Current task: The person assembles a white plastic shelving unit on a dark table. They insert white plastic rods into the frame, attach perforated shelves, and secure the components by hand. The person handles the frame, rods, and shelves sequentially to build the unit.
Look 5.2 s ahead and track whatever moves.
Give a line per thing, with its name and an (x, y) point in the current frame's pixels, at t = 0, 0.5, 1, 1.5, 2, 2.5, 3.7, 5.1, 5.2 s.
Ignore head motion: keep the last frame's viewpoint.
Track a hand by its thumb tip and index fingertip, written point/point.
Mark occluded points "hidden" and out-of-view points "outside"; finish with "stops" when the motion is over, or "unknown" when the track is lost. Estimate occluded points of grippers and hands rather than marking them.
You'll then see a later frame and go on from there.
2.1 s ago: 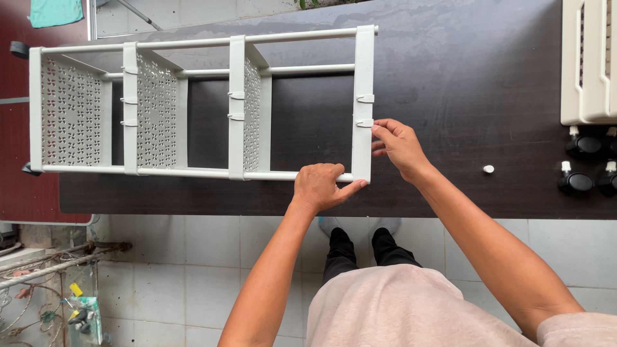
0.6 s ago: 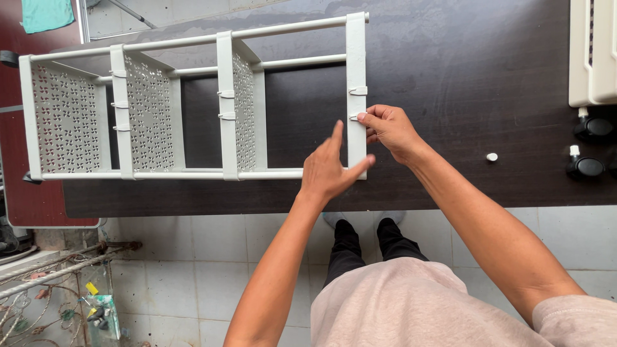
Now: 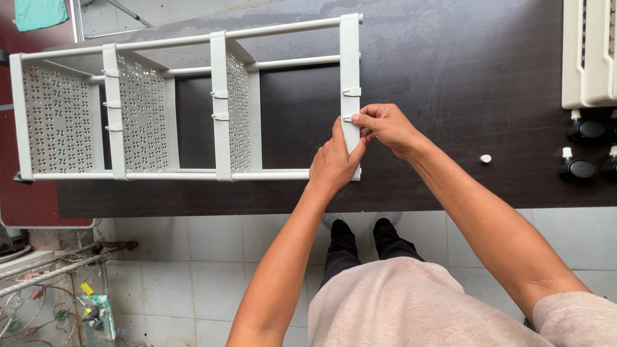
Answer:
white plastic shelving unit: (185, 106) (186, 108) (184, 113) (187, 118) (186, 119) (187, 113) (202, 106) (164, 117) (165, 116)
small white plastic hook: (351, 119) (352, 120) (347, 120) (348, 119) (353, 119) (385, 124) (461, 161) (455, 169) (455, 169)
left hand: (365, 139)/(342, 115) (364, 142)/(335, 116) (355, 155)/(330, 122) (355, 154)/(332, 119) (357, 153)/(333, 120) (356, 153)/(331, 119) (358, 152)/(332, 118) (350, 152)/(324, 117) (351, 152)/(333, 117)
right hand: (354, 115)/(352, 124) (354, 118)/(354, 125) (351, 116)/(350, 123) (354, 116)/(353, 122) (360, 115)/(358, 122) (390, 125)/(387, 125) (467, 160)/(471, 160) (341, 90)/(357, 84) (345, 91)/(356, 92)

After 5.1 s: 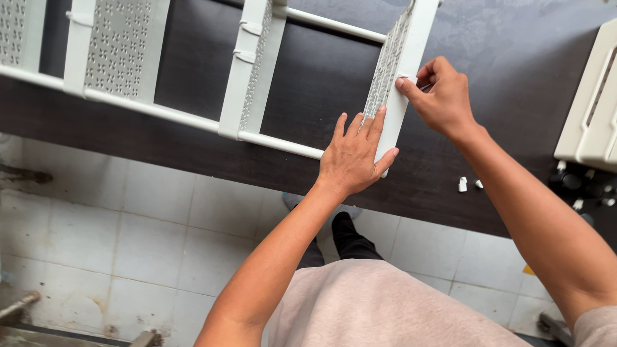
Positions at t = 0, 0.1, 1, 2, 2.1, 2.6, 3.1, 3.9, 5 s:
white plastic shelving unit: (193, 48) (195, 48) (216, 48) (225, 46) (224, 47) (219, 52) (223, 46) (231, 21) (226, 23)
small white plastic hook: (408, 80) (405, 80) (401, 85) (453, 178) (453, 179) (464, 178) stops
round white end cap: hidden hidden hidden hidden hidden (467, 6) (467, 6) outside outside
left hand: (396, 151)/(380, 105) (396, 151)/(389, 108) (394, 156)/(389, 114) (396, 158)/(390, 115) (395, 158)/(389, 115) (389, 157)/(384, 117) (408, 140)/(396, 93) outside/(413, 4) outside/(411, 6)
right hand: (401, 80)/(418, 78) (403, 81)/(412, 86) (403, 82)/(394, 92) (454, 177)/(455, 177) (454, 179)/(455, 181) (477, 149)/(484, 143) (467, 58)/(475, 43) outside/(436, 21) outside/(440, 29)

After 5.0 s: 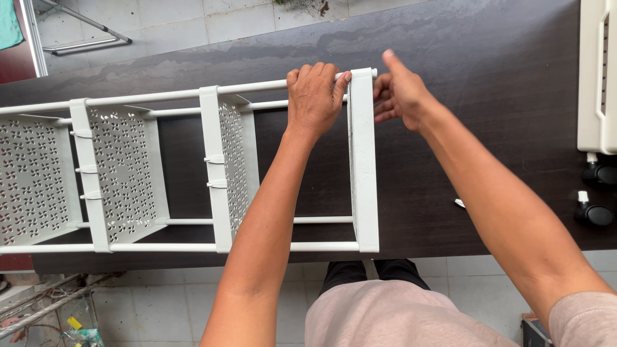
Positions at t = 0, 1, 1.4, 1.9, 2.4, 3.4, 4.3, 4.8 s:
white plastic shelving unit: (175, 172) (181, 168) (199, 173) (208, 186) (208, 186) (180, 199) (167, 207) (170, 201)
round white end cap: (374, 73) (389, 84) (482, 147) (492, 187) stops
left hand: (349, 73)/(339, 83) (349, 79)/(337, 84) (347, 81)/(334, 86) (349, 90)/(339, 66) (459, 235)/(450, 213) (377, 244)/(346, 229) (388, 248)/(357, 213) (339, 267)/(298, 226)
right hand: (388, 56)/(374, 93) (386, 86)/(385, 85) (476, 150)/(481, 144) (485, 190)/(491, 185) (497, 204)/(506, 192) (440, 216)/(442, 205) (366, 242)/(365, 238) (365, 249)/(359, 244)

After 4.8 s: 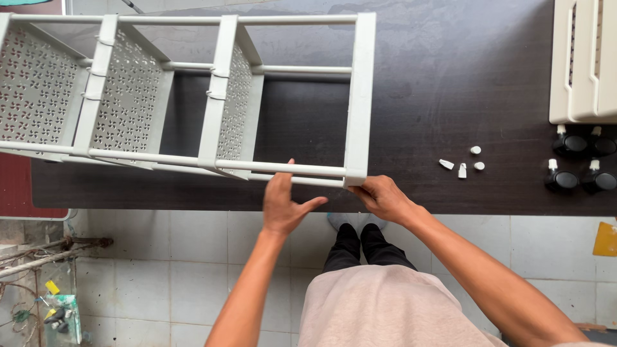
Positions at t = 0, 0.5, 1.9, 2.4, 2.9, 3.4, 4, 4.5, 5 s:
white plastic shelving unit: (181, 101) (159, 106) (179, 57) (182, 52) (190, 40) (193, 54) (194, 55) (211, 61) (224, 62)
round white end cap: hidden hidden hidden hidden (415, 73) (403, 83) (408, 82) (403, 86) (397, 84)
left hand: (327, 202)/(292, 161) (318, 216)/(289, 175) (361, 99)/(318, 107) (384, 85)/(343, 93) (416, 78)/(385, 78) (388, 79)/(357, 91) (387, 85)/(351, 99) (380, 89)/(358, 90) (383, 87)/(380, 52)
right hand: (353, 191)/(347, 188) (350, 189)/(343, 187) (400, 66)/(387, 52) (413, 54)/(394, 44) (451, 53)/(421, 70) (440, 58)/(417, 94) (421, 67)/(405, 99) (413, 82)/(409, 89) (428, 67)/(402, 85)

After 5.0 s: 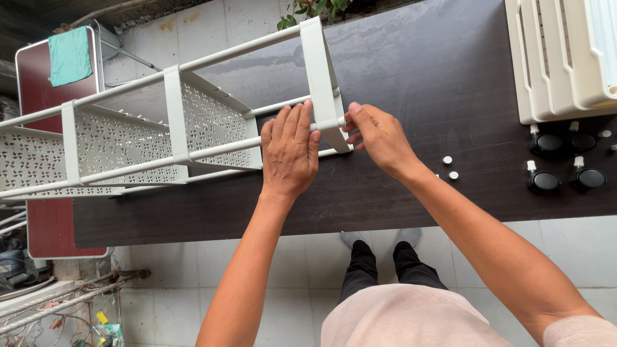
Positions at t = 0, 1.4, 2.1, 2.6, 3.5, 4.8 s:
white plastic shelving unit: (162, 140) (167, 137) (216, 125) (231, 122) (172, 134) (129, 147)
round white end cap: (342, 120) (342, 124) (449, 142) (458, 159) hidden (452, 165)
left hand: (317, 130)/(308, 101) (320, 129)/(313, 121) (311, 132)/(305, 123) (328, 121)/(309, 96) (328, 128)/(306, 91) (308, 168)/(287, 151)
right hand: (355, 106)/(343, 123) (345, 116)/(335, 127) (447, 145)/(446, 137) (455, 161)/(458, 152) (426, 145)/(434, 133) (330, 145)/(325, 140)

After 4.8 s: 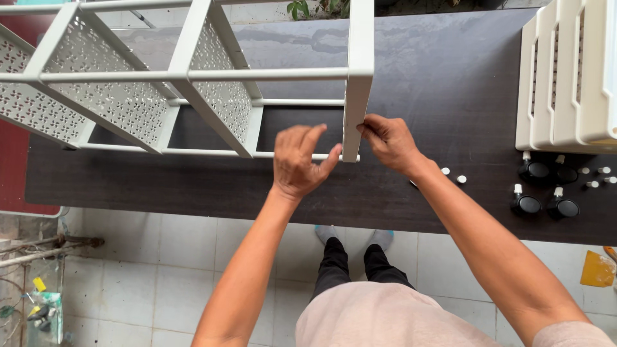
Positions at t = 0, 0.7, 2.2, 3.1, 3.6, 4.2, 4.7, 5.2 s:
white plastic shelving unit: (159, 82) (187, 80) (201, 93) (206, 93) (203, 92) (203, 93) (201, 98) (197, 97)
round white end cap: (358, 158) (358, 158) (358, 158) (374, 141) stops
left hand: (342, 147)/(324, 125) (339, 168)/(320, 165) (353, 143)/(326, 152) (353, 145)/(323, 154) (351, 145)/(323, 153) (350, 146)/(320, 154) stops
right hand: (360, 130)/(354, 124) (370, 90)/(363, 94) (377, 131)/(374, 115) (376, 131)/(374, 151) (373, 132)/(372, 151) (372, 136)/(369, 146) (371, 129)/(376, 148) (371, 134)/(369, 154)

